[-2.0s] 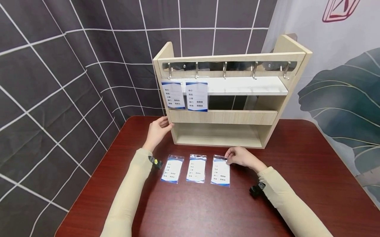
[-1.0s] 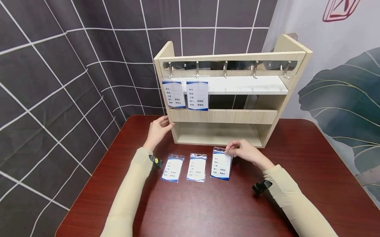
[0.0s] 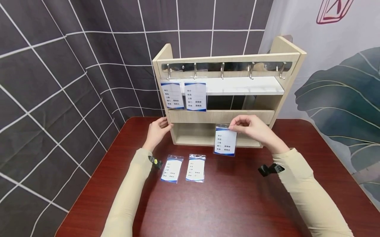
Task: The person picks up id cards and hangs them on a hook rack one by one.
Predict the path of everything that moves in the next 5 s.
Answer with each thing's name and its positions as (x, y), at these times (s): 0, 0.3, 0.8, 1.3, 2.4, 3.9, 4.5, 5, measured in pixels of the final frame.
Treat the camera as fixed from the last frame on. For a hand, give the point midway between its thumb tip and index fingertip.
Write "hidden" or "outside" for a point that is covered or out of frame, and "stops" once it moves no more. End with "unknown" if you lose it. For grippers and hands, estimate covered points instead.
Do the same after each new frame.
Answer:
blue and white ID card in clear sleeve: (225, 142) (225, 131) (221, 116) (221, 103) (220, 96) stops
right hand: (234, 129) (234, 117) (230, 102) (230, 88) (228, 78) (229, 77) (230, 79) (230, 76)

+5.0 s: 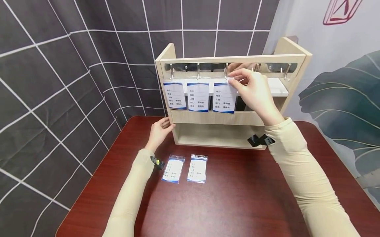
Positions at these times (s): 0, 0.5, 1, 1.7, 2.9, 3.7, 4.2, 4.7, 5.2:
right hand: (233, 76) (231, 76) (231, 76) (240, 70) (237, 96) (219, 122) (214, 128) (212, 133) (210, 139)

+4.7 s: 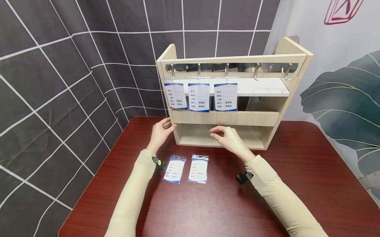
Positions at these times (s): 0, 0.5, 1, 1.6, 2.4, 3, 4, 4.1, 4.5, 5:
right hand: (213, 134) (211, 140) (209, 146) (207, 152) (208, 155) (207, 157) (205, 161) stops

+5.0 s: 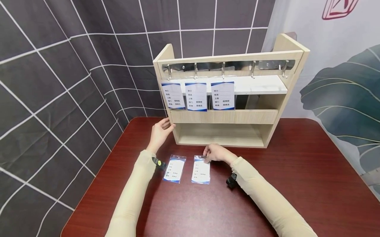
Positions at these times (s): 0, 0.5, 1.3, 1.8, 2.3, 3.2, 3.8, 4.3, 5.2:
blue and white ID card in clear sleeve: (201, 170) (205, 171) (206, 175) (207, 174) (207, 173) (209, 162) (215, 144) (223, 127) (242, 101)
right hand: (208, 160) (212, 161) (212, 164) (212, 163) (211, 163) (213, 152) (222, 133) (231, 115) (254, 87)

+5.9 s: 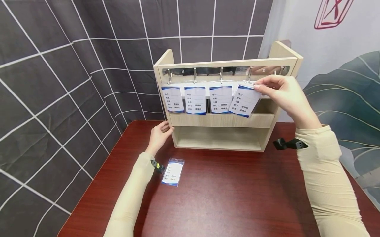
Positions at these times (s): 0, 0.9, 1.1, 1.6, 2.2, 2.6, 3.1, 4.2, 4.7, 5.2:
right hand: (257, 86) (257, 83) (257, 82) (257, 80) (256, 80) (256, 80) (256, 81) (266, 75) (273, 74) (252, 84)

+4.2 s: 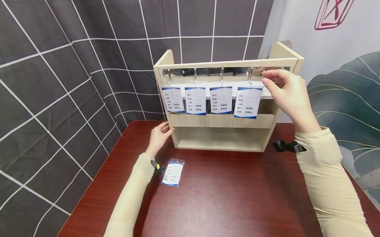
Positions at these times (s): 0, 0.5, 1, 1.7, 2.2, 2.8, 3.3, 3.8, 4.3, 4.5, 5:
right hand: (267, 75) (274, 74) (252, 84) (217, 108) (205, 125) (198, 135) (189, 143) (185, 150) (183, 155) (182, 157) (180, 159)

